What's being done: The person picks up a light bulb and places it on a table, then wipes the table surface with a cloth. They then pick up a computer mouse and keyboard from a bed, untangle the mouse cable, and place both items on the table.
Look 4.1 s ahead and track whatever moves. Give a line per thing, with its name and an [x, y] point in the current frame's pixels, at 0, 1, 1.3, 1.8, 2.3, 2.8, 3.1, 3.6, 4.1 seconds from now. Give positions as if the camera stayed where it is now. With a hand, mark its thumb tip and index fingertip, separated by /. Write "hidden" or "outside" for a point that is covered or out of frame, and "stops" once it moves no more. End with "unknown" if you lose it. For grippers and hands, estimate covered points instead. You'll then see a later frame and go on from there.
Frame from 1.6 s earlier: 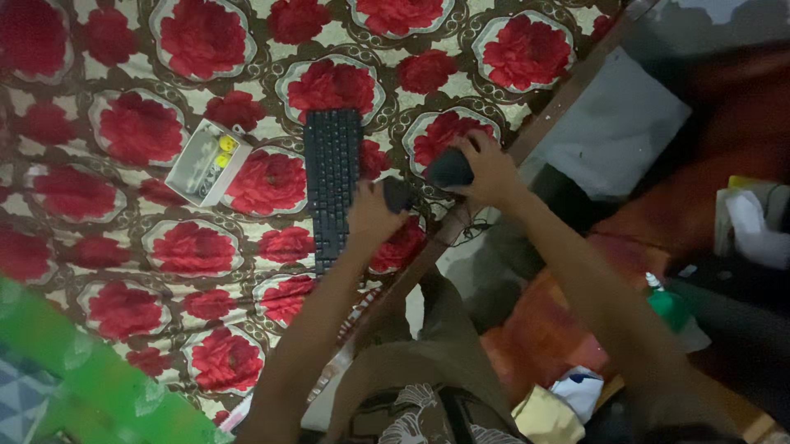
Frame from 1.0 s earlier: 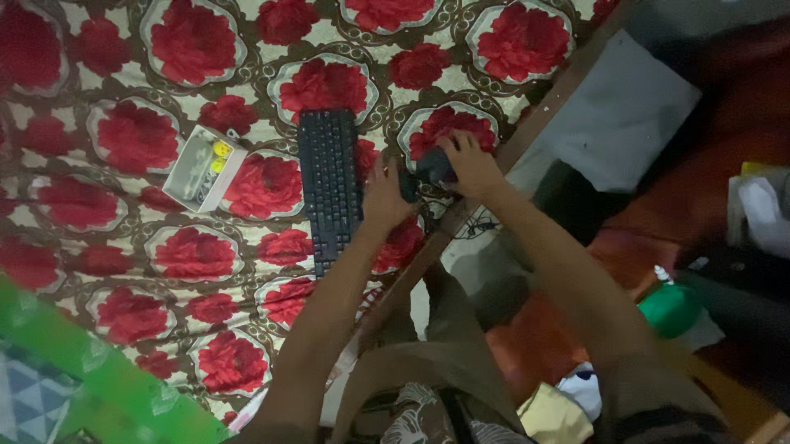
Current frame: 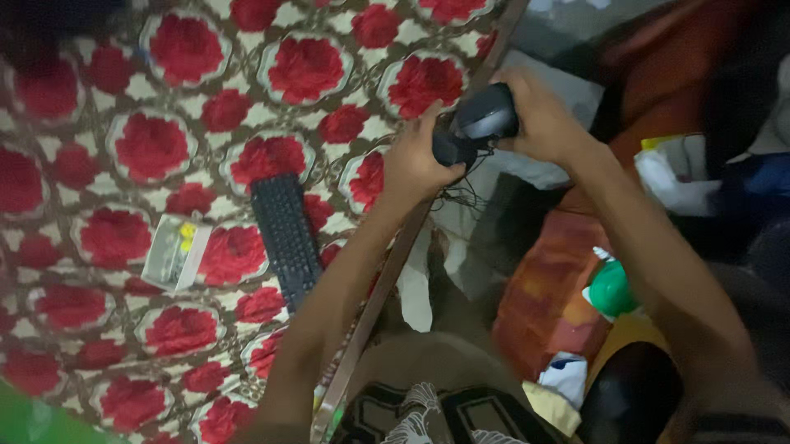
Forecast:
small black cube speaker: [451, 146] [354, 135] [331, 183] [337, 193] [335, 192] [341, 196] stops
small black cube speaker: [484, 105] [405, 70] [368, 121] [370, 157] [374, 155] [385, 145] stops
black wired computer mouse: [491, 125] [416, 106] [387, 137] [360, 166] [362, 167] [363, 162] [363, 162] [369, 168] [415, 156]
left hand: [462, 167]/[438, 99] [365, 143]/[312, 80] [337, 186]/[296, 153] [347, 200]/[309, 176] [346, 194]/[305, 178] [292, 262]/[265, 272] [303, 272]/[291, 278] [303, 236]/[279, 230] [387, 218]/[386, 214]
right hand: [498, 145]/[494, 79] [418, 106]/[404, 25] [369, 143]/[350, 90] [367, 169]/[350, 135] [377, 173]/[356, 134] [395, 183]/[386, 149] [406, 199]/[404, 166] [388, 179]/[365, 141] [419, 178]/[412, 138]

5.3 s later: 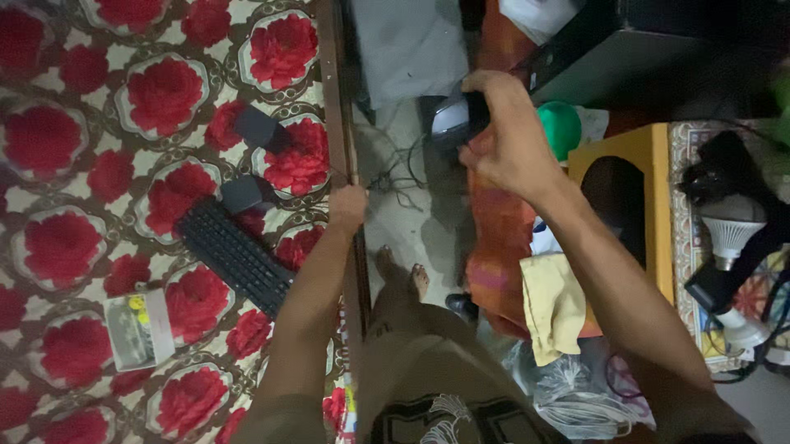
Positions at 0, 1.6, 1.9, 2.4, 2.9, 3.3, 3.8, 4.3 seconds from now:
black wired computer mouse: [458, 120] hidden hidden hidden hidden outside [456, 17] [412, 109]
left hand: [365, 195]/[357, 199] [358, 180]/[350, 181] [345, 193]/[345, 191] [356, 190]/[355, 186] [341, 171]/[337, 174] [337, 179]/[334, 170] [342, 172]/[333, 169] [343, 158]/[341, 146]
right hand: [467, 149]/[469, 86] [732, 40]/outside unknown

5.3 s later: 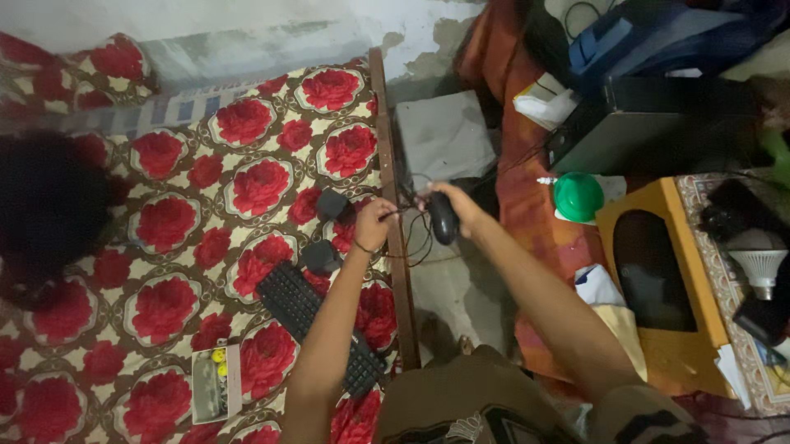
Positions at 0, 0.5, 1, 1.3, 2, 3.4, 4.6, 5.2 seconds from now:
black wired computer mouse: [442, 217] [448, 201] [444, 213] [441, 220] [434, 231] [437, 240] [444, 210] [477, 136]
left hand: [397, 218]/[393, 210] [391, 209]/[395, 207] [393, 222]/[393, 211] [394, 222]/[395, 214] [392, 213]/[392, 209] [401, 228]/[398, 222] [392, 226]/[392, 228] [401, 232]/[395, 228]
right hand: [433, 184]/[420, 198] [448, 168]/[434, 177] [436, 181]/[433, 191] [431, 187]/[429, 198] [420, 200]/[422, 215] [427, 205]/[415, 225] [435, 198]/[430, 187] [492, 136]/[473, 94]

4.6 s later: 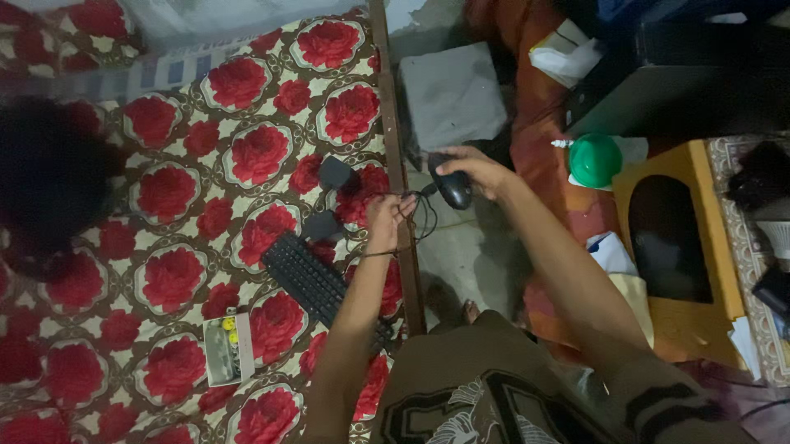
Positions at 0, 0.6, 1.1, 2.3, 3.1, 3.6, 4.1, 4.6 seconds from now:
black wired computer mouse: [451, 180] [488, 103] [524, 54] [420, 173] [415, 190] [423, 176] [424, 179] [418, 193]
left hand: [395, 196]/[396, 198] [406, 202]/[399, 198] [395, 202]/[393, 200] [395, 202]/[396, 200] [394, 200]/[401, 199] [395, 198]/[410, 208] [389, 199]/[401, 203] [398, 210]/[400, 209]
right hand: [440, 169]/[435, 155] [507, 104]/[484, 51] [517, 70]/[557, 16] [415, 160]/[429, 148] [409, 178]/[427, 158] [420, 165]/[429, 155] [422, 176]/[434, 163] [412, 190]/[421, 179]

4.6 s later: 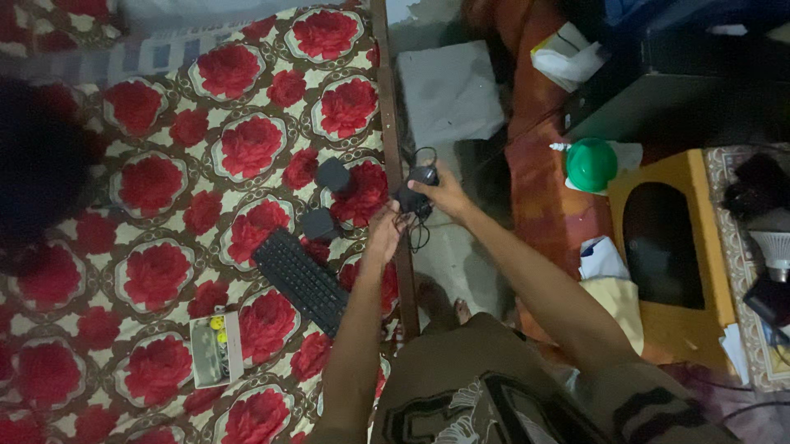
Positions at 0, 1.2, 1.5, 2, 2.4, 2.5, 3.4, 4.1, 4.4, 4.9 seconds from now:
black wired computer mouse: [417, 189] [409, 204] [406, 206] [401, 216] [390, 259] [395, 266] hidden [462, 173] [460, 165] [425, 171]
left hand: [396, 205]/[397, 204] [389, 213]/[398, 205] [393, 211]/[400, 208] [405, 213]/[401, 214] [396, 251]/[394, 234] [399, 258]/[400, 240] [393, 209]/[383, 190] [418, 179]/[418, 177] [429, 140]/[445, 130] [401, 143]/[410, 135]
right hand: [412, 185]/[421, 174] [407, 202]/[412, 185] [410, 216]/[414, 190] [421, 221]/[421, 204] [428, 205]/[427, 199] [427, 202]/[429, 193] [400, 182]/[396, 192] [461, 146]/[464, 151] [450, 169]/[445, 146] [430, 126]/[419, 143]

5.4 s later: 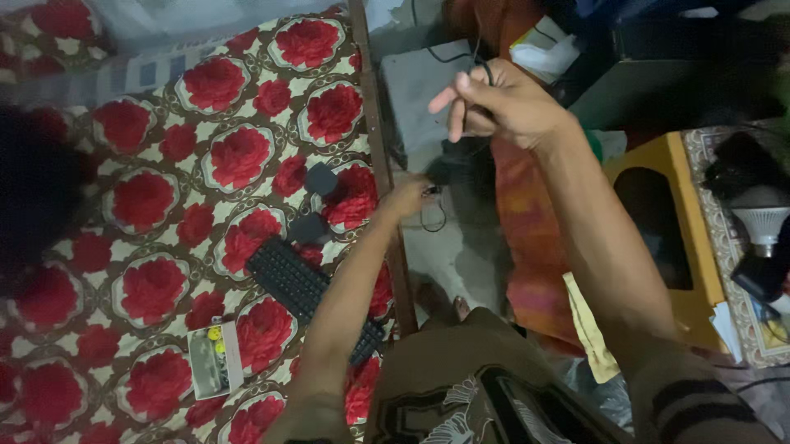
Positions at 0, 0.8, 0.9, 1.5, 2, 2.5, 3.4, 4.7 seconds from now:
black wired computer mouse: [442, 170] hidden hidden hidden hidden [471, 220] hidden [411, 152]
left hand: [435, 198]/[432, 180] [448, 180]/[449, 167] [448, 176]/[450, 162] [438, 177]/[433, 180] [423, 172]/[417, 181] [410, 175]/[414, 176] [410, 185]/[411, 182] [411, 114]/[417, 126]
right hand: [459, 78]/[437, 112] [459, 178]/[463, 169] [453, 182]/[461, 187] [477, 162]/[496, 182] [486, 198]/[490, 210] [461, 194]/[468, 205] [412, 200]/[408, 197] [425, 206]/[416, 215]

